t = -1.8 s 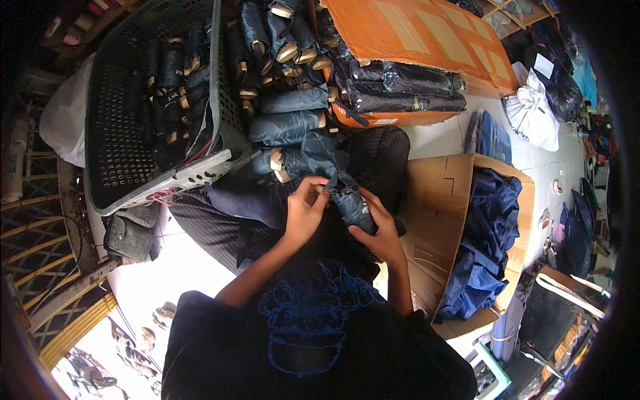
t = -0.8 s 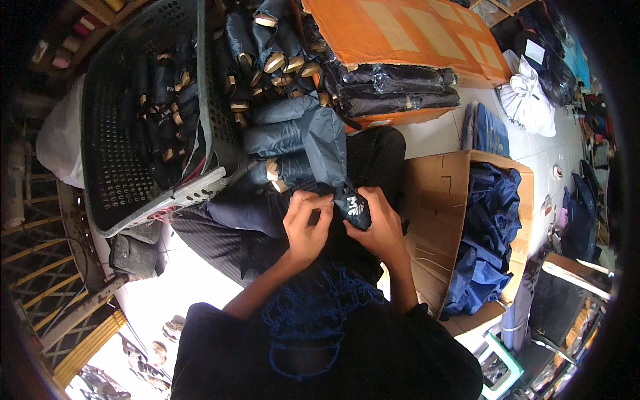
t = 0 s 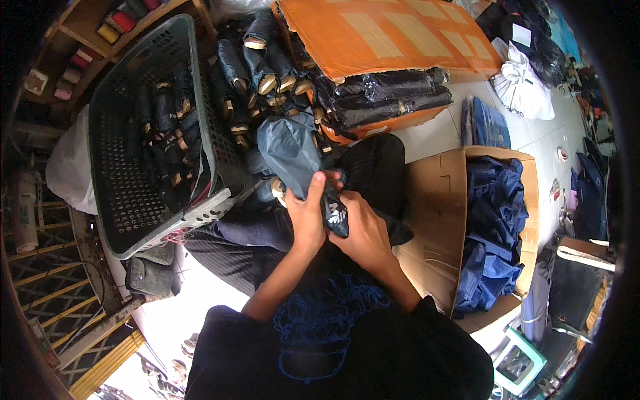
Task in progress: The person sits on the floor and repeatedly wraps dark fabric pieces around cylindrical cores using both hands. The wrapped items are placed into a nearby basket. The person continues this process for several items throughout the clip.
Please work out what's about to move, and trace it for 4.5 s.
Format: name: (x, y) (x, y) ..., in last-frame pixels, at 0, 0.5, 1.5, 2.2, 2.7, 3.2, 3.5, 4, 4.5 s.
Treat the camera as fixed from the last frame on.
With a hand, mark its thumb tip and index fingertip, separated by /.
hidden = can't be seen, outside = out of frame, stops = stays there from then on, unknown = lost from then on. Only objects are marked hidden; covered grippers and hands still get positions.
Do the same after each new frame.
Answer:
folded dark umbrella with white logo: (335, 213) (317, 200) (286, 190) (277, 180) (279, 174) (276, 168) (307, 174) (309, 180) (316, 167)
blue-grey fabric umbrella sleeve: (294, 160) (272, 155) (261, 170) (267, 170) (271, 162) (269, 153) (304, 159) (306, 173) (319, 166)
blue-grey fabric umbrella sleeve: (392, 230) (392, 230) (392, 230) (392, 230) (392, 230) (392, 230) (392, 230) (392, 230) (366, 220)
left hand: (319, 174)/(321, 170) (292, 163)/(295, 153) (284, 186)/(292, 156) (292, 182)/(292, 168) (299, 169)/(295, 157) (298, 185)/(305, 145) (331, 215)/(332, 170) (335, 223)/(335, 195) (307, 185)/(298, 158)
right hand: (332, 229)/(342, 195) (326, 231)/(339, 186) (320, 225)/(320, 197) (310, 224)/(316, 196) (310, 232)/(306, 205) (307, 252)/(336, 201) (308, 252)/(325, 204) (309, 251)/(332, 200) (370, 213)/(374, 206)

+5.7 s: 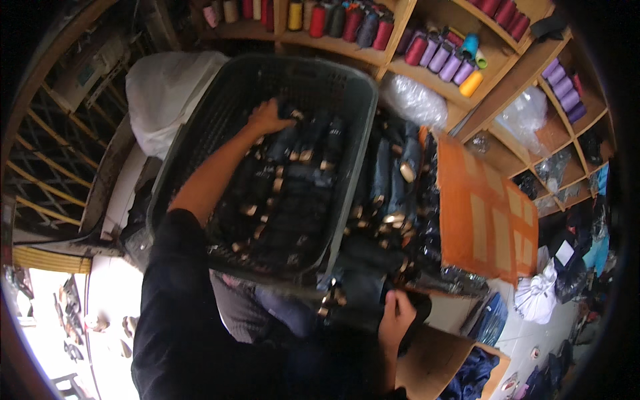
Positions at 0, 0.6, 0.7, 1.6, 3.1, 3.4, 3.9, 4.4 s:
folded dark umbrella with gold handle: hidden hidden hidden (257, 174) (375, 346) (389, 360) (380, 347) (353, 359)
blue-grey fabric umbrella sleeve: (362, 286) (360, 291) (359, 293) (371, 302) (355, 309) (369, 300) (369, 300) (364, 303)
left hand: (296, 126)/(277, 104) (303, 122)/(287, 112) (303, 121)/(284, 108) (270, 195)/(285, 160) (348, 288)/(353, 273) (364, 313)/(364, 313) (369, 332)/(373, 314) (352, 326)/(356, 324)
right hand: (392, 292)/(389, 298) (384, 290)/(381, 296) (383, 290)/(380, 296) (393, 306)/(397, 300) (389, 341)/(380, 333) (383, 382)/(399, 362) (392, 347)/(390, 328) (353, 360)/(352, 336)

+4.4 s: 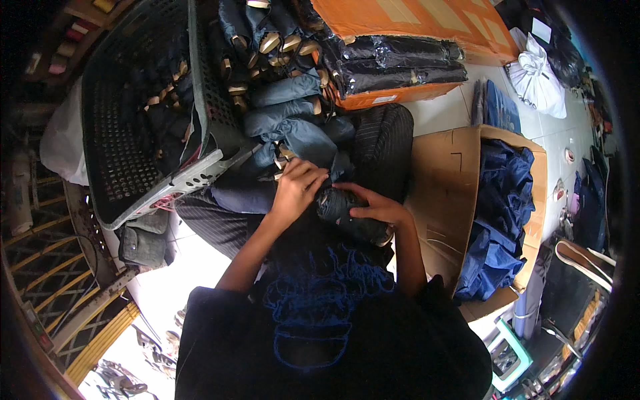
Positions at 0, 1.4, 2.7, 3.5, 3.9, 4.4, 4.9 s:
folded dark umbrella with gold handle: (350, 213) (342, 178) (328, 182) (324, 186) (319, 181) (323, 185) (326, 184)
blue-grey fabric umbrella sleeve: (311, 144) (311, 142) (292, 134) (288, 131) (278, 131) (285, 132) (283, 128)
left hand: (322, 178)/(324, 172) (321, 180)/(315, 168) (311, 163)/(309, 151) (288, 156)/(304, 140) (278, 155)/(291, 139) (298, 164)/(302, 146) (304, 165)/(304, 135)
right hand: (347, 215)/(335, 189) (333, 187)/(353, 159) (311, 196)/(335, 151) (308, 207)/(326, 167) (307, 206)/(325, 152) (309, 208)/(328, 159) (311, 208)/(332, 152)

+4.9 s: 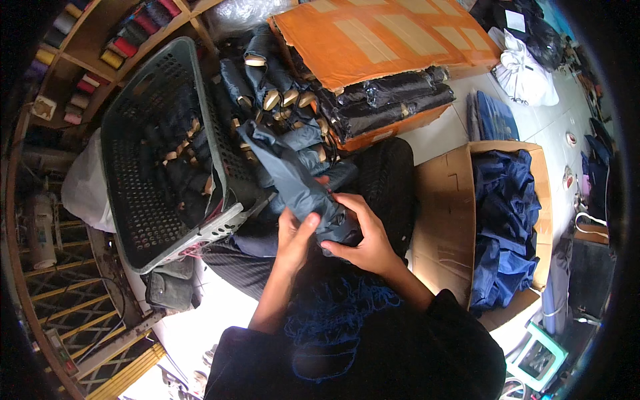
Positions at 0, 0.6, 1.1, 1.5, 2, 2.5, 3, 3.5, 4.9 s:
folded dark umbrella with gold handle: (335, 224) (328, 227) (322, 234) (327, 233) (332, 222) (323, 227) (321, 232) (317, 229) (331, 220)
blue-grey fabric umbrella sleeve: (292, 180) (284, 185) (275, 186) (294, 169) (296, 154) (279, 176) (281, 168) (273, 181) (301, 167)
left hand: (313, 210)/(311, 183) (317, 217)/(319, 194) (310, 223)/(317, 193) (319, 220)/(286, 188) (322, 213)/(314, 204) (316, 206)/(310, 181) (328, 213)/(324, 187) (316, 216)/(302, 167) (306, 221)/(308, 214)
right hand: (325, 247)/(337, 196) (320, 247)/(333, 217) (319, 232)/(312, 207) (331, 220)/(315, 212) (334, 200)/(324, 199) (324, 219)/(318, 209) (324, 221)/(309, 226) (324, 223)/(315, 228) (335, 207)/(321, 213)

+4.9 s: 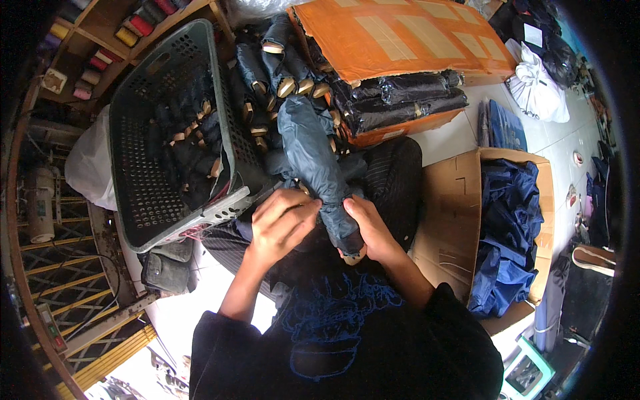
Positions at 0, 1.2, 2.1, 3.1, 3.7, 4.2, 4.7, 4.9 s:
folded dark umbrella with gold handle: (337, 212) (352, 201) (341, 209) (324, 199) (316, 197) (302, 202) (307, 197) (308, 199)
blue-grey fabric umbrella sleeve: (312, 155) (339, 144) (317, 148) (297, 159) (295, 157) (279, 165) (292, 175) (290, 174)
left hand: (313, 210)/(316, 202) (331, 193)/(329, 184) (324, 205)/(318, 198) (302, 213)/(281, 178) (316, 182)/(325, 174) (283, 192)/(312, 160) (338, 217)/(330, 187) (334, 219)/(328, 184)
right hand: (343, 199)/(327, 203) (364, 186)/(348, 192) (346, 192)/(335, 200) (328, 211)/(337, 193) (317, 218)/(314, 198) (309, 220)/(303, 203) (317, 231)/(313, 191) (321, 235)/(309, 196)

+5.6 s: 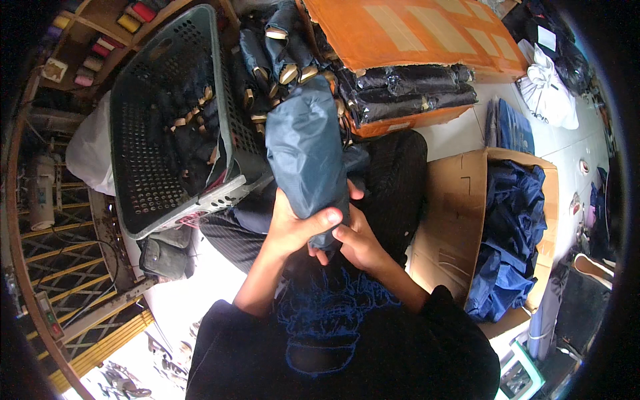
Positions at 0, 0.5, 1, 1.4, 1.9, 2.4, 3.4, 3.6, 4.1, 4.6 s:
folded dark umbrella with gold handle: (314, 185) (323, 179) (303, 179) (297, 113) hidden hidden hidden hidden hidden hidden
blue-grey fabric umbrella sleeve: (308, 155) (318, 164) (298, 170) (299, 104) (302, 101) (302, 101) hidden hidden hidden hidden
blue-grey fabric umbrella sleeve: hidden hidden hidden hidden hidden hidden (253, 160) (263, 141) (293, 128) (305, 110)
folded dark umbrella with gold handle: hidden hidden hidden hidden hidden hidden hidden hidden (206, 140) (277, 196)
left hand: (339, 212)/(339, 179) (355, 215)/(350, 199) (333, 204)/(335, 194) (307, 135)/(286, 104) (294, 136)/(289, 113) (303, 217)/(305, 207) (270, 203)/(268, 190) (220, 189)/(227, 180) (204, 161)/(214, 136) (274, 207)/(284, 167)
right hand: (332, 230)/(315, 212) (327, 213)/(326, 187) (319, 223)/(326, 190) (374, 201)/(384, 183) (419, 216)/(423, 197) (418, 230)/(417, 226) (288, 196)/(290, 178) (289, 146)/(294, 141) (307, 157)/(308, 152) (363, 157)/(310, 161)

